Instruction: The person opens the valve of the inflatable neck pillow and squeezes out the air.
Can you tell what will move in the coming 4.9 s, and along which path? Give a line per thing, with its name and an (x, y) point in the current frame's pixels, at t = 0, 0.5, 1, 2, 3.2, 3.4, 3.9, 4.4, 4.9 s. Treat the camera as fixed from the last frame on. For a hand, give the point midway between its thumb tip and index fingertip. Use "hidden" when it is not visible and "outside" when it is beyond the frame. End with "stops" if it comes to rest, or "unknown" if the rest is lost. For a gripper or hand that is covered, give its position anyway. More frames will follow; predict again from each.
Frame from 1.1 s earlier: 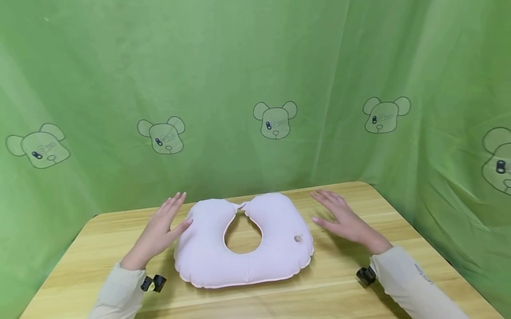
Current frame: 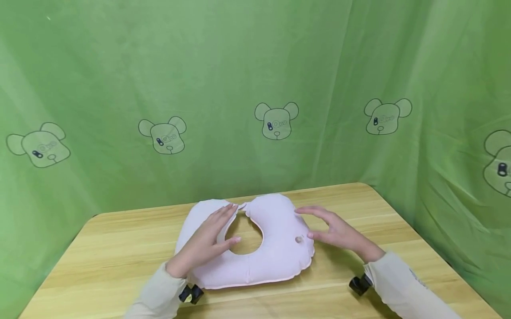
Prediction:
left hand: (251, 221) (271, 226) (294, 232) (309, 239) (306, 240) (306, 241) (305, 239) stops
right hand: (313, 221) (310, 231) (311, 237) (310, 239) (308, 240) (307, 239) (306, 236) (304, 235) (303, 232)

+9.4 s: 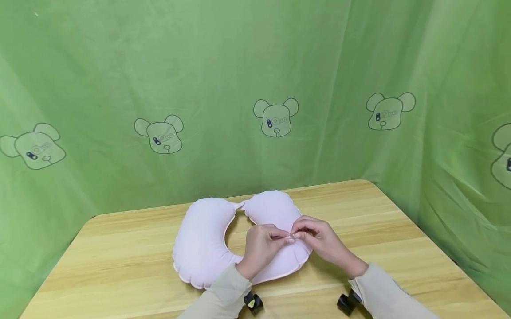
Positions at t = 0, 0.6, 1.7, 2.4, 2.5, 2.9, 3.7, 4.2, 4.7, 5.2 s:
right hand: (305, 234) (305, 233) (303, 236) (302, 237) (302, 238) (301, 239) (302, 241) stops

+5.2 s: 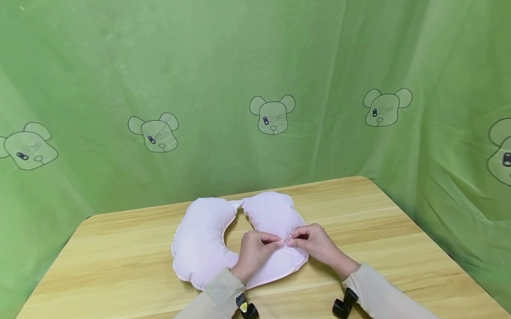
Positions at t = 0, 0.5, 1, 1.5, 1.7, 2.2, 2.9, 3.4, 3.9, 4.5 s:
left hand: (294, 240) (293, 239) (292, 238) (291, 238) (290, 238) (282, 233) (242, 229) (210, 218) (215, 214) (223, 218)

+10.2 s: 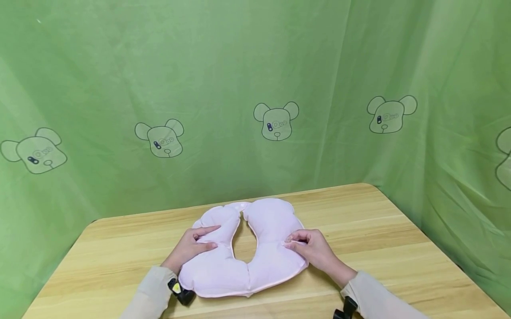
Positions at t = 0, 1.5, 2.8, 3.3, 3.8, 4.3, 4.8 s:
left hand: (231, 234) (231, 237) (223, 233) (216, 240) (220, 245) (227, 246) (231, 248)

